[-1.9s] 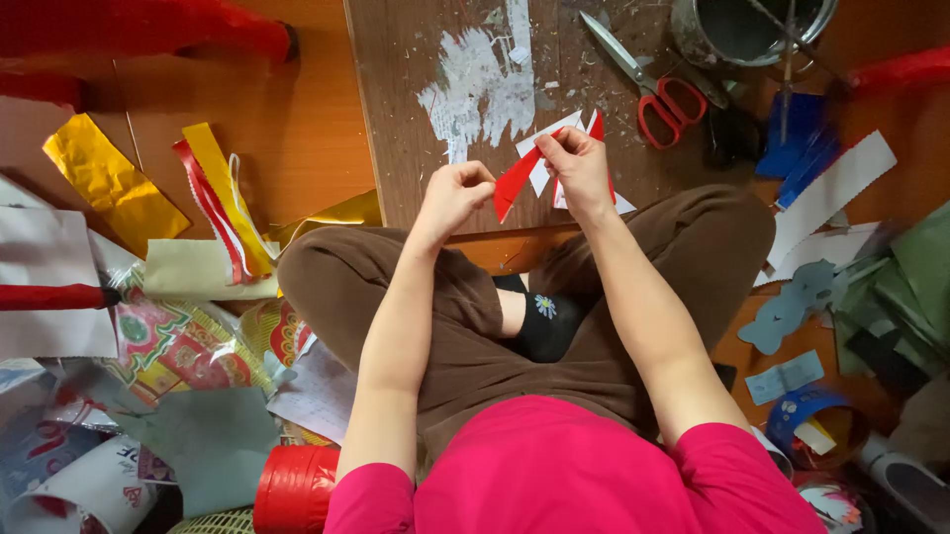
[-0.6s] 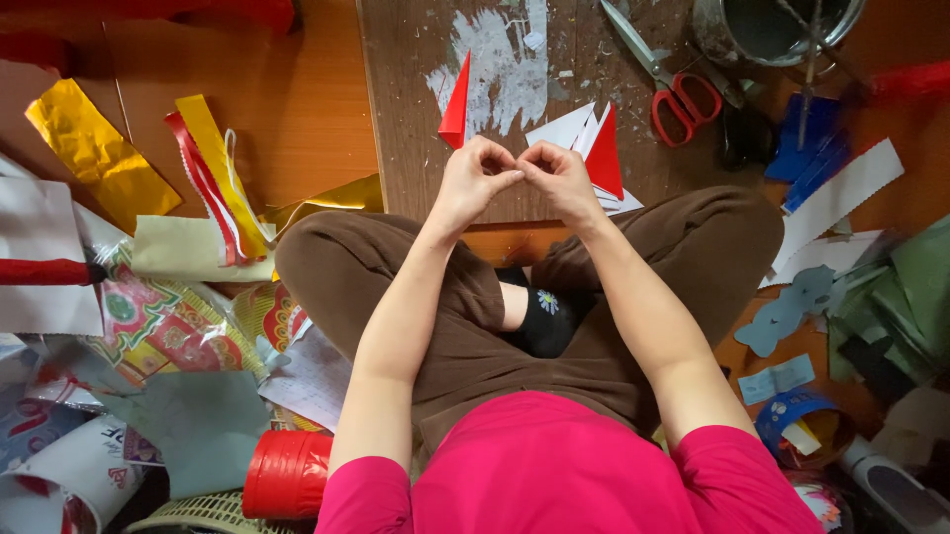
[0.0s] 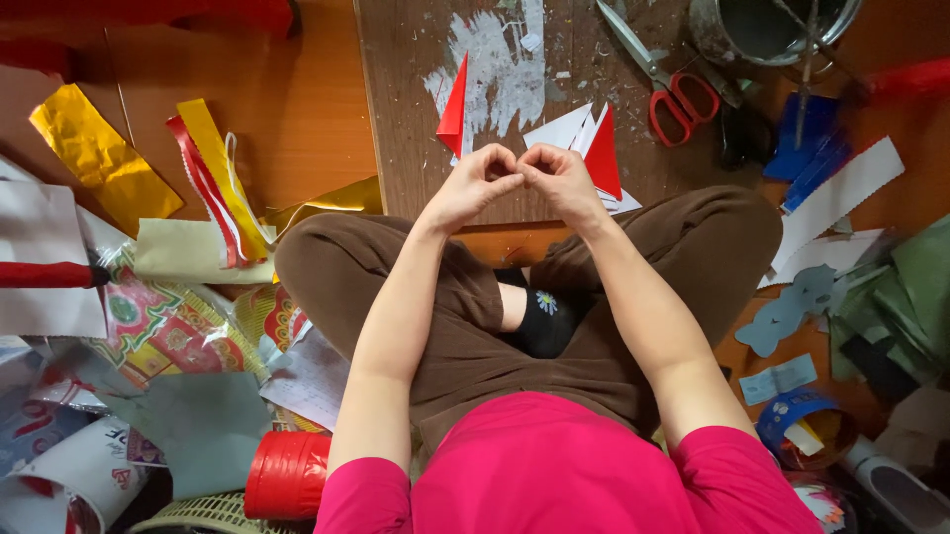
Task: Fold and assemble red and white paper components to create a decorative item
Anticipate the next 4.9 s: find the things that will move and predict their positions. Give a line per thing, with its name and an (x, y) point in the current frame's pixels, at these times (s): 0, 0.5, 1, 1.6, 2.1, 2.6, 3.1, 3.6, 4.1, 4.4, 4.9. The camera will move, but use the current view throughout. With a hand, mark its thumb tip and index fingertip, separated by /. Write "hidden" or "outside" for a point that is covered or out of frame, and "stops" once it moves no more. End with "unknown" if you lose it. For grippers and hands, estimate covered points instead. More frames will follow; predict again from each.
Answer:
red paper triangle cone: (603, 157) (603, 157) (603, 157) (597, 131) (600, 118) (601, 109) (564, 209) (539, 261) (531, 249) (519, 243) (558, 285)
white paper triangle: (560, 131) (560, 131) (560, 131) (560, 131) (560, 131) (560, 131) (519, 126) (483, 251) hidden hidden hidden
left hand: (524, 183)/(515, 172) (519, 181)/(510, 168) (519, 169)/(513, 176) (509, 190)/(508, 194) (545, 127)/(530, 94) (522, 136)/(510, 107) (491, 130)/(489, 125) (476, 188)/(476, 173) (516, 201)/(513, 188) (481, 178)/(487, 166) (526, 221)/(523, 176)
right hand: (513, 167)/(515, 171) (511, 168)/(512, 171) (510, 175)/(518, 178) (582, 135)/(610, 121) (592, 133)/(614, 99) (589, 121)/(592, 111) (553, 190)/(554, 182) (543, 186)/(541, 176) (529, 182)/(528, 169) (541, 193)/(532, 185) (530, 181)/(533, 185)

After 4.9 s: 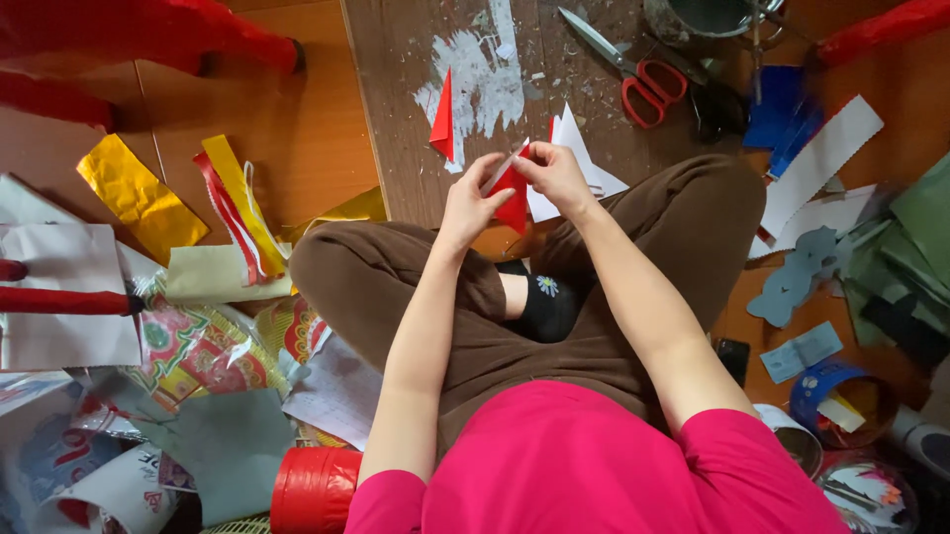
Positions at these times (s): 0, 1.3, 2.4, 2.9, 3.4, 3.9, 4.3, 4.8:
red paper triangle cone: (509, 193) (508, 180) (495, 186) (497, 194) (494, 225) (501, 187) (508, 180) (513, 176)
left hand: (513, 198)/(505, 155) (510, 180)/(498, 159) (490, 184)/(490, 179) (479, 208)/(492, 199) (512, 206)/(512, 220) (510, 184)/(511, 186) (509, 180)/(513, 197) (510, 178)/(515, 203)
right hand: (513, 160)/(517, 165) (533, 140)/(531, 140) (529, 177)/(526, 167) (542, 178)/(533, 175) (529, 196)/(516, 200) (509, 173)/(504, 159) (507, 162)/(504, 163) (514, 157)/(512, 160)

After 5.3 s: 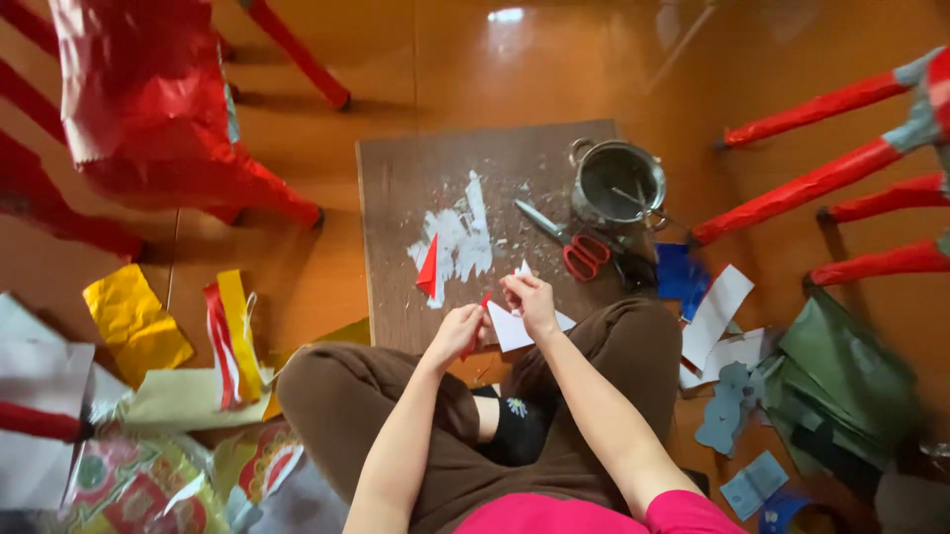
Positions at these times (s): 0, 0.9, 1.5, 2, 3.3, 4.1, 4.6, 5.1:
red paper triangle cone: (481, 316) (495, 306) (403, 266) (410, 272) stops
red paper triangle cone: hidden hidden hidden hidden (507, 299) (488, 324) (490, 311) (474, 315)
red and white paper triangle: hidden hidden (499, 325) (490, 314) (472, 333) (469, 349) stops
left hand: (482, 309)/(489, 326) (482, 319)/(483, 320) (393, 287)/(397, 286) (431, 297)/(433, 296) (452, 303)/(454, 306) (484, 312)/(487, 308) (462, 308)/(463, 304) (461, 321)/(470, 305)
right hand: (505, 279)/(503, 279) (502, 279)/(506, 283) (502, 338)/(514, 317) (485, 323)/(491, 314) (513, 287)/(511, 286) (515, 274)/(510, 276) (514, 287)/(517, 288) (509, 301)/(504, 294)

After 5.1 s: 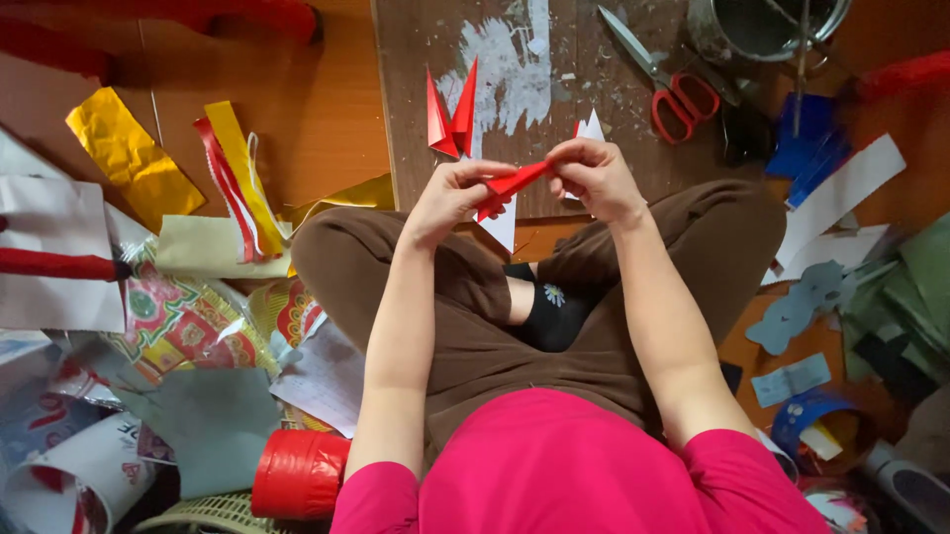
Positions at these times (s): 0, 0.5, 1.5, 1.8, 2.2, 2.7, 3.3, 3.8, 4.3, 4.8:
red paper triangle cone: (512, 184) (511, 213) (531, 179) (533, 167) (531, 185) (515, 183) (440, 121) stops
red and white paper triangle: (500, 224) (500, 224) (500, 224) (500, 224) (500, 224) (500, 224) (506, 173) (499, 149) (499, 159) (510, 183)
left hand: (496, 189)/(508, 169) (527, 190)/(529, 207) (526, 182)/(528, 210) (527, 183)/(532, 194) (519, 191)/(520, 192) (510, 187)/(515, 173) (492, 174)/(475, 202) (501, 163)/(491, 159) (486, 172)/(489, 151) (480, 180)/(496, 169)
right hand: (557, 165)/(552, 156) (549, 176)/(534, 177) (540, 153)/(540, 156) (521, 169)/(522, 170) (547, 147)/(549, 154) (533, 153)/(530, 157) (523, 163)/(524, 162) (531, 153)/(537, 156) (546, 152)/(550, 147) (559, 160)/(553, 157)

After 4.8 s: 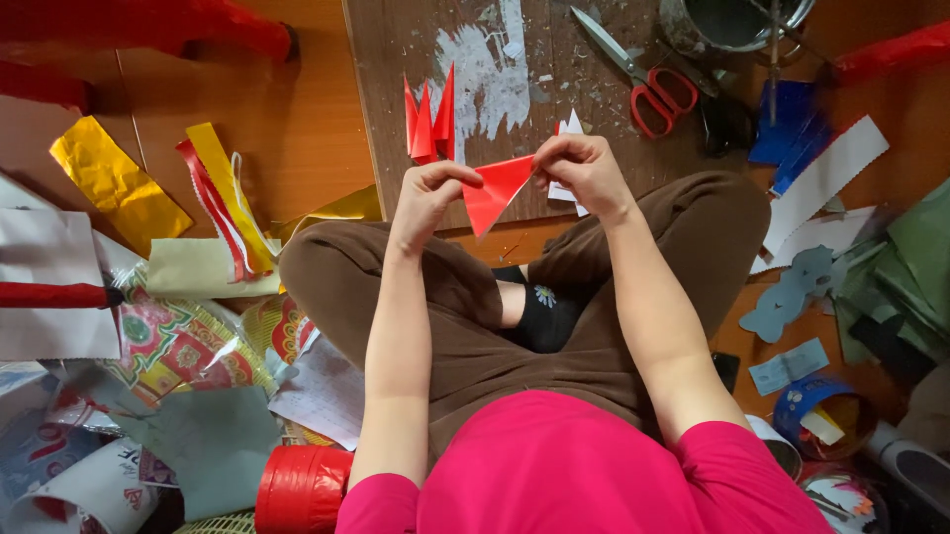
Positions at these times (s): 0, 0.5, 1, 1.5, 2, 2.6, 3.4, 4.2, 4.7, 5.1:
red and white paper triangle: (493, 188) (484, 211) (485, 191) (485, 193) (488, 208) (494, 208) (498, 169) (492, 189) (496, 193) (496, 199)
left hand: (465, 188)/(481, 177) (491, 192)/(496, 188) (484, 169)/(485, 170) (487, 168)/(486, 166) (494, 176)/(495, 173) (496, 182)/(500, 179) (485, 160)/(471, 153) (480, 197)/(490, 171) (498, 191)/(502, 205) (505, 184)/(506, 201)
right hand: (542, 164)/(536, 162) (526, 173)/(515, 178) (487, 194)/(493, 207) (485, 200)/(491, 213) (494, 173)/(496, 170) (518, 154)/(514, 148) (528, 152)/(528, 146) (536, 163)/(529, 160) (529, 161)/(513, 141) (500, 169)/(501, 172)

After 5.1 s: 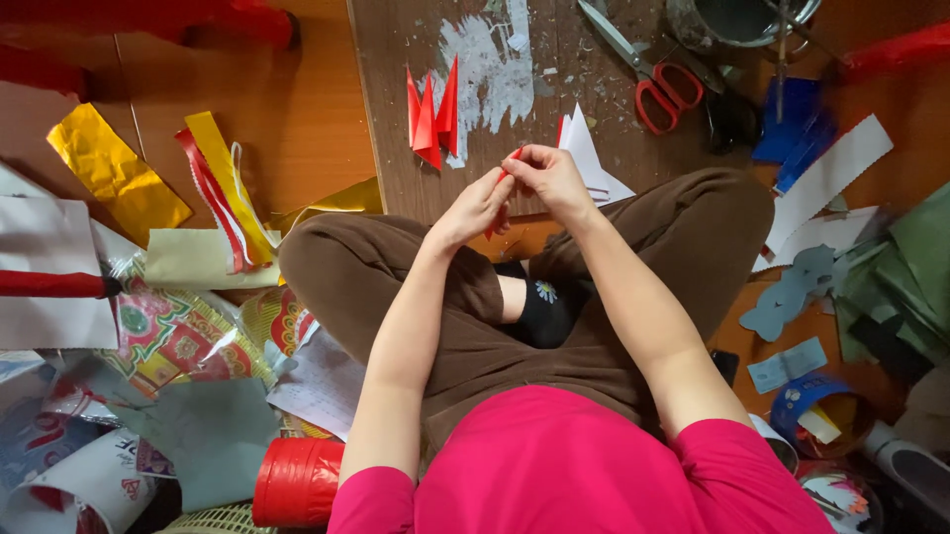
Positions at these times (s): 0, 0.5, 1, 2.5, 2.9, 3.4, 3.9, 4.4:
red and white paper triangle: (502, 193) (500, 195) (508, 178) (420, 126) (412, 120) stops
white-backed paper triangle: (582, 153) (582, 153) (582, 153) (573, 154) (575, 153) (544, 157) (505, 166) (505, 197)
left hand: (511, 178)/(511, 195) (508, 177)/(511, 196) (505, 182)/(511, 207) (410, 152)/(416, 151) (417, 146)/(404, 133) (507, 172)/(505, 159) (500, 157)/(503, 155) (490, 169)/(497, 167)
right hand: (506, 163)/(507, 166) (512, 154)/(508, 156) (533, 133)/(522, 136) (568, 164)/(595, 144) (563, 151)/(591, 138) (539, 162)/(550, 159) (504, 177)/(511, 164) (518, 174)/(513, 171)

